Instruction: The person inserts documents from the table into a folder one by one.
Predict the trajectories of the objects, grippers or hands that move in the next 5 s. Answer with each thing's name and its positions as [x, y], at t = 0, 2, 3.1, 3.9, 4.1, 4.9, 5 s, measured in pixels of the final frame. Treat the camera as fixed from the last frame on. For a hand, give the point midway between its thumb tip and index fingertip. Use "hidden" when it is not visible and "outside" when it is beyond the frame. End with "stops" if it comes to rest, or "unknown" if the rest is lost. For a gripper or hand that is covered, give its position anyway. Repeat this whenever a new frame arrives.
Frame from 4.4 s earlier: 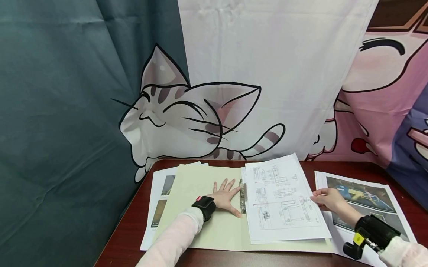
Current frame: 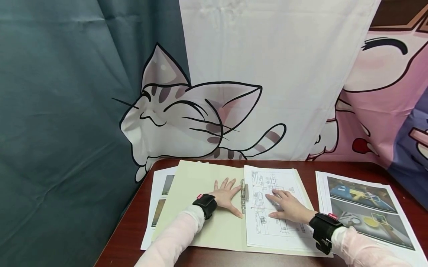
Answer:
sheet with green and yellow photos: [160, 203] hidden [155, 194] [152, 131] [166, 128] [196, 119] [199, 122]

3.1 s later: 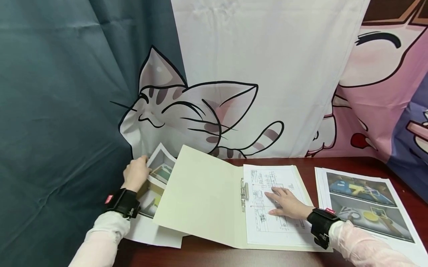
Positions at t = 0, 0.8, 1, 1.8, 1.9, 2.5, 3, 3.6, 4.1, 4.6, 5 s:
sheet with green and yellow photos: [155, 194] [148, 131] [162, 128] [190, 119] [194, 121] [220, 144] [234, 160] [242, 162] [257, 168] [282, 181] [284, 189]
left hand: [144, 165] [114, 110] [130, 108] [157, 99] [161, 102] [190, 127] [207, 143] [213, 144] [222, 152] [231, 190] [234, 197]
right hand: [262, 204] [262, 203] [262, 204] [263, 204] [263, 204] [263, 203] [264, 197] [263, 176] [275, 175] [302, 188] [305, 195]

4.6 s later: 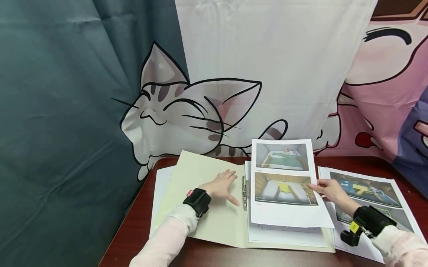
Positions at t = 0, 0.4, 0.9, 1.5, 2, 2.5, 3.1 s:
sheet with green and yellow photos: [285, 180] [287, 188] [281, 194] [279, 198] stops
left hand: [233, 189] [236, 196] [237, 200] stops
right hand: [305, 188] [308, 194] [303, 198] [302, 193] [302, 195] stops

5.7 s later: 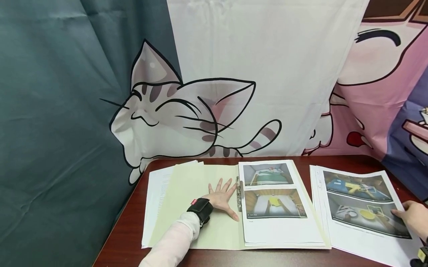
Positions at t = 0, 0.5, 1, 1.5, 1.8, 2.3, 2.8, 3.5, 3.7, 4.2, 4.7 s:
sheet with blue and gray photos: hidden hidden [357, 180] [317, 181] [302, 190] [283, 196] [276, 195] [275, 196] [275, 197] [274, 199] [274, 201]

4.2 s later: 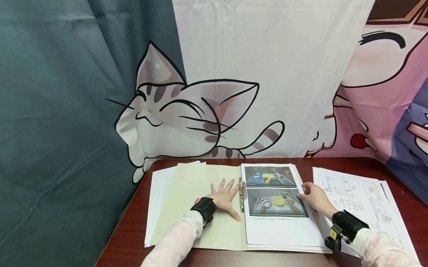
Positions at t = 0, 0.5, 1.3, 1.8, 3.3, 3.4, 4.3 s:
sheet of printed text: [156, 203] [156, 203] [156, 203] [156, 203] [160, 195] [160, 195] [156, 195]
right hand: [296, 191] [287, 186] [272, 204] stops

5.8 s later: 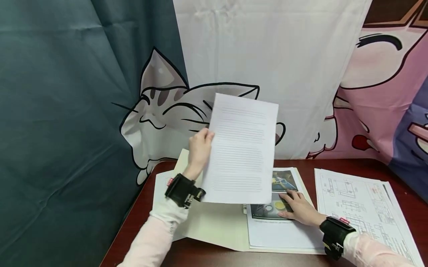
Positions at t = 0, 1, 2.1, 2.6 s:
sheet of printed text: [241, 149] [256, 176] [287, 188] [283, 200]
left hand: [207, 134] [225, 162] [237, 182] [234, 198]
right hand: [274, 205] [281, 195] [305, 186] [300, 197]

